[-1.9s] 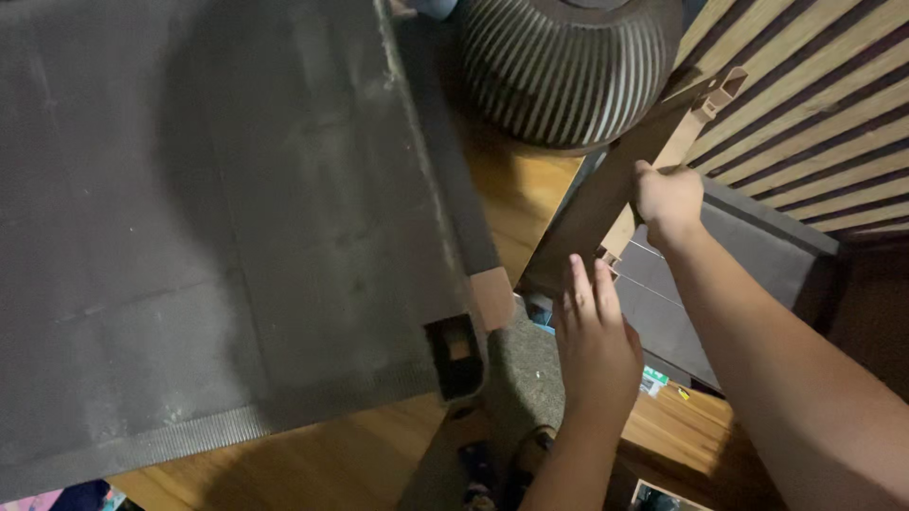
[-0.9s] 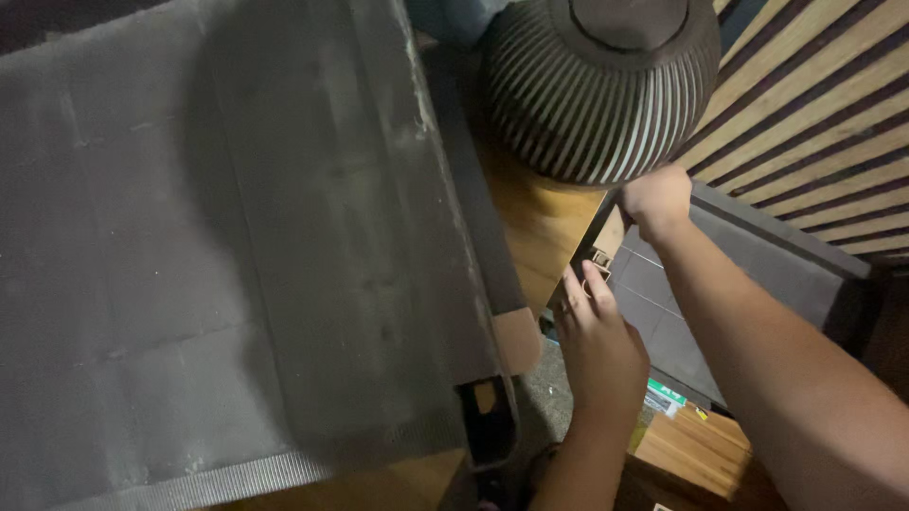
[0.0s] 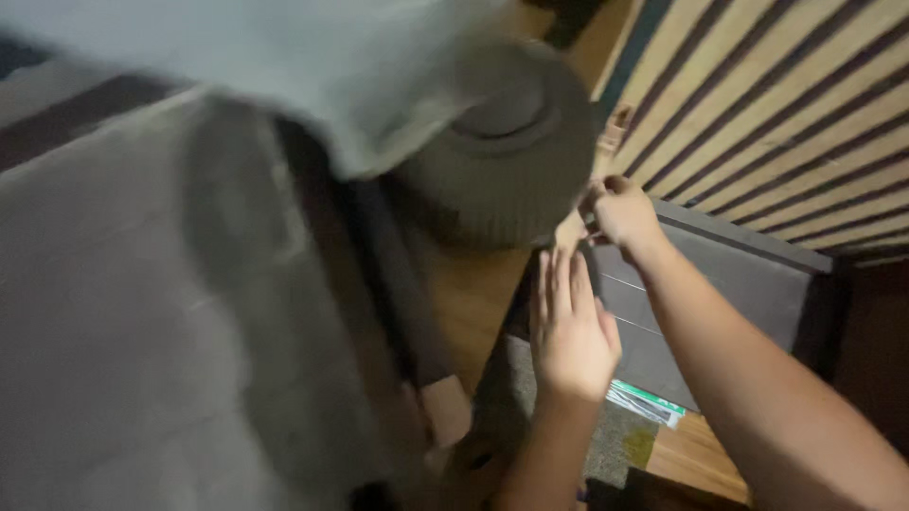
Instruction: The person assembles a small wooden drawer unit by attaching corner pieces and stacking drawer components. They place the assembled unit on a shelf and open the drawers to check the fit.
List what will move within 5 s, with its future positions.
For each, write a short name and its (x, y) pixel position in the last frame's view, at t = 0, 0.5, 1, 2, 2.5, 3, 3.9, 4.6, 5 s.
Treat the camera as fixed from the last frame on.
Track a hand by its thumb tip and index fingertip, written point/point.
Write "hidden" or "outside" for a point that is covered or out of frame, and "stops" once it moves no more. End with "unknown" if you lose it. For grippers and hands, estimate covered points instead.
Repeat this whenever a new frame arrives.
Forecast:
tan plastic side panel: (579, 220) (589, 215) (634, 190) (661, 171) (632, 213) (731, 168) stops
dark gray plastic shelf tray: (128, 341) (128, 341) (128, 341) (128, 341) (128, 341) (128, 341) (128, 341) (128, 341) (265, 285)
left hand: (599, 305)/(573, 252) (606, 257)/(584, 201) (574, 224)/(552, 179) (602, 226)/(563, 183) (579, 240)/(558, 193) (693, 223)/(662, 221) outside unknown
right hand: (593, 186)/(590, 188) (564, 166)/(563, 187) (605, 193)/(596, 176) (598, 146)/(613, 138) (618, 175)/(614, 188) (825, 244)/(749, 226) (846, 222)/(813, 216) (348, 218)/(361, 191) (447, 114)/(498, 106)

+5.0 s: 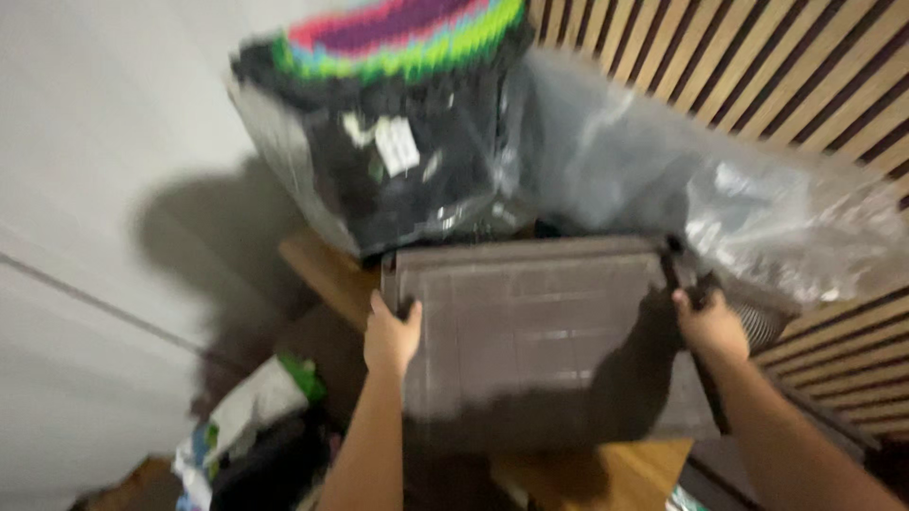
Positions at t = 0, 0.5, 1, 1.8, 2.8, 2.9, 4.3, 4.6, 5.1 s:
dark gray plastic shelf tray: (551, 345) (541, 374) (717, 457) outside (902, 498) (897, 494) (841, 453) (841, 456) (847, 468)
left hand: (415, 312)/(370, 303) (385, 323)/(349, 311) (540, 342)/(502, 303) (818, 397)/(777, 363) (794, 382)/(758, 342) (770, 391)/(745, 362) (668, 438)/(659, 416) (671, 437)/(658, 416) (662, 430)/(655, 430)
right hand: (677, 295)/(708, 300) (683, 322)/(706, 327) outside outside (842, 384)/(851, 366) (837, 379)/(845, 363) (687, 426)/(675, 404) (692, 423)/(679, 403) (699, 431)/(680, 407)

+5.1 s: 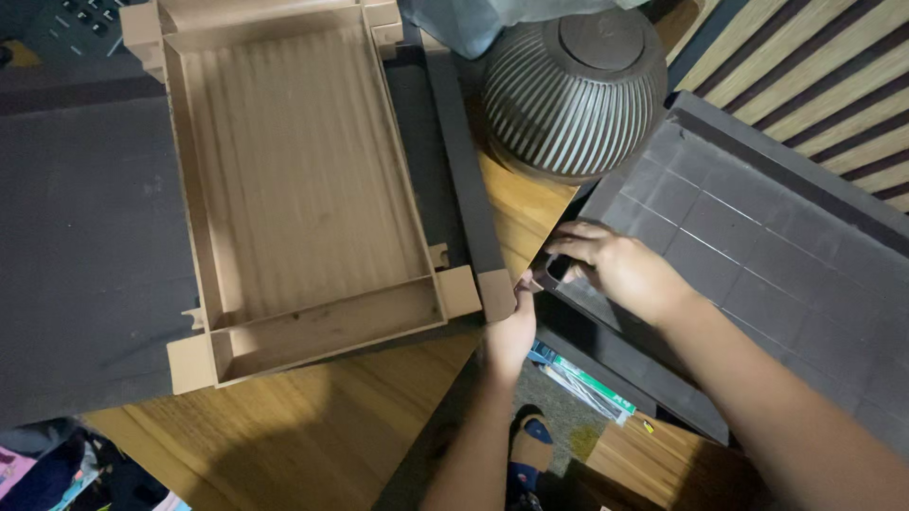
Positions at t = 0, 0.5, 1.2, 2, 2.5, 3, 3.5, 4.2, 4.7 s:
dark gray plastic shelf tray: (774, 284) (790, 289) (786, 300) (736, 308) (726, 321) (792, 307) (894, 235) (853, 263) (853, 263)
left hand: (529, 282)/(520, 282) (568, 275)/(554, 256) (640, 184)/(620, 170) (622, 154)/(609, 162) (623, 153)/(610, 157) (607, 143)/(596, 163) outside outside outside
right hand: (577, 277)/(551, 248) (651, 228)/(640, 213) (677, 151)/(675, 128) (628, 157)/(627, 169) (618, 181)/(612, 179) (723, 158)/(715, 139) outside outside outside/(906, 221)

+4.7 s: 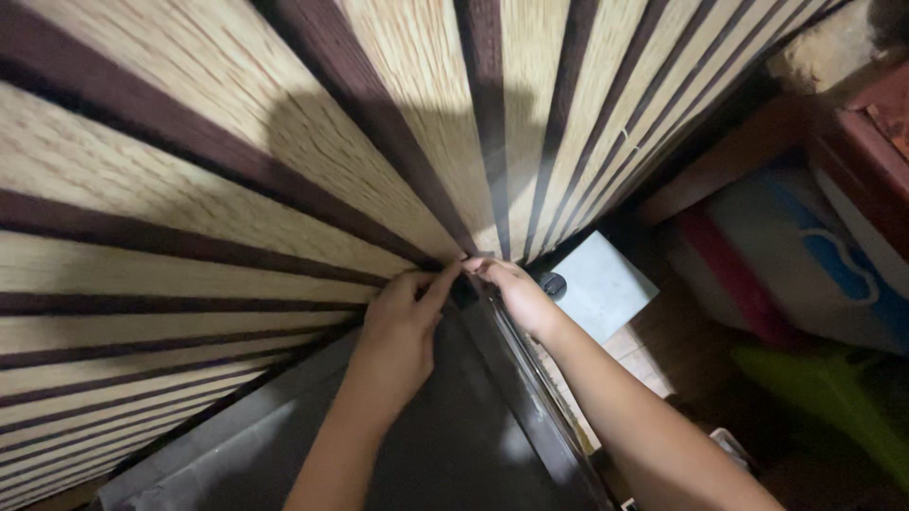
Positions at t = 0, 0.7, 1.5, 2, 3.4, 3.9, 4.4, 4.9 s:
dark gray plastic shelf tray: (398, 454) (368, 453) (382, 445) (431, 414) (516, 331) (481, 366) stops
left hand: (433, 317)/(456, 264) (411, 334)/(431, 279) (416, 334)/(434, 275) (637, 426)/(642, 393) (727, 282)/(697, 241) (606, 342)/(569, 309) (500, 415)/(472, 385) outside/(365, 496)
right hand: (486, 270)/(463, 269) (469, 290)/(447, 290) (460, 299)/(436, 288) (638, 373)/(624, 355) (681, 388)/(697, 346) (696, 229)/(702, 255) (565, 288)/(583, 307) (366, 358)/(385, 373)

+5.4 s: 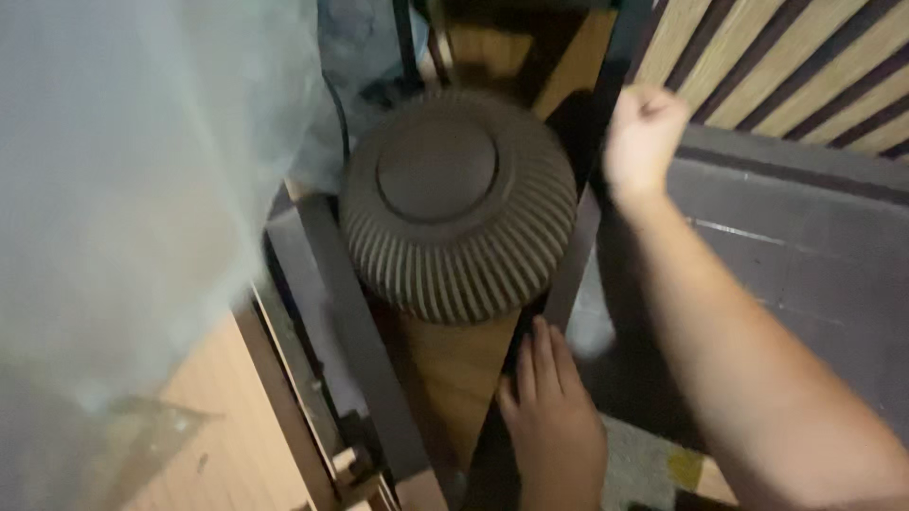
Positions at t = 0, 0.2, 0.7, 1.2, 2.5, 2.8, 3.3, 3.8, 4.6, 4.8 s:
tan plastic side panel: (199, 440) (199, 440) (199, 440) (199, 440) (199, 440) (199, 440) (329, 348) (363, 371) hidden hidden
left hand: (567, 379)/(546, 329) (575, 382)/(550, 333) outside/(863, 233) outside/(892, 226) outside/(472, 505) outside (312, 370)/(312, 367) (330, 378)/(346, 369) outside outside
right hand: (623, 91)/(621, 122) (748, 120)/(746, 159) outside outside (725, 449)/(704, 425) (533, 397)/(523, 375) (431, 287)/(442, 259) (504, 325)/(504, 307) outside unknown

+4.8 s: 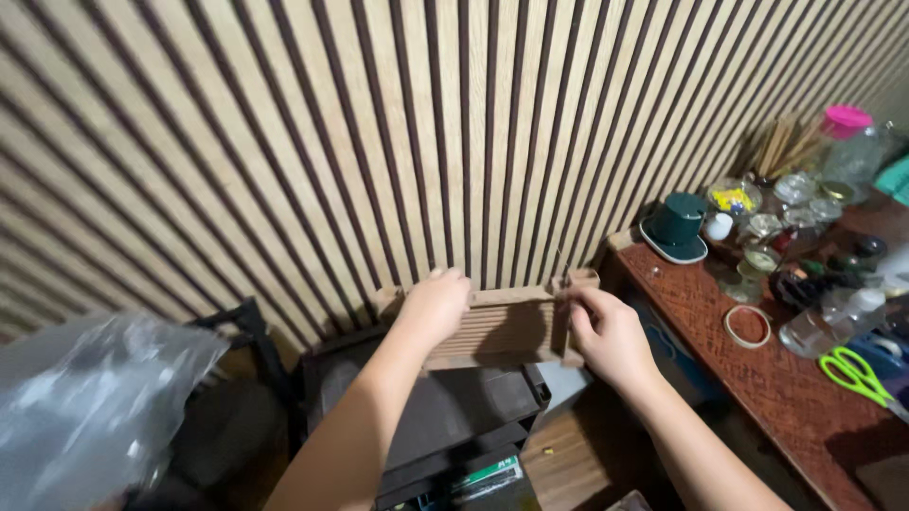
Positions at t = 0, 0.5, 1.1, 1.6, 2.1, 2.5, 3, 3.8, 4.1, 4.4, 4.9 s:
tan plastic side panel: (490, 326) (513, 277) (521, 266) (520, 268) (522, 267) (522, 269) (530, 273) (527, 284) (509, 293) (467, 297) hidden
left hand: (463, 311)/(461, 300) (527, 276)/(525, 276) (508, 239)/(512, 233) (506, 237)/(509, 225) (500, 235)/(508, 224) (502, 240)/(507, 228) (557, 248)/(556, 246) (550, 265)/(548, 265) (523, 287)/(520, 272) (372, 345)/(363, 328) outside
right hand: (574, 311)/(566, 301) (538, 299)/(540, 279) (541, 297)/(548, 285) (537, 294)/(544, 281) (538, 297)/(545, 285) (538, 297)/(544, 286) (542, 303)/(554, 287) (538, 314)/(545, 308) (516, 322)/(526, 312) (423, 306)/(432, 281) (176, 509)/(177, 491)

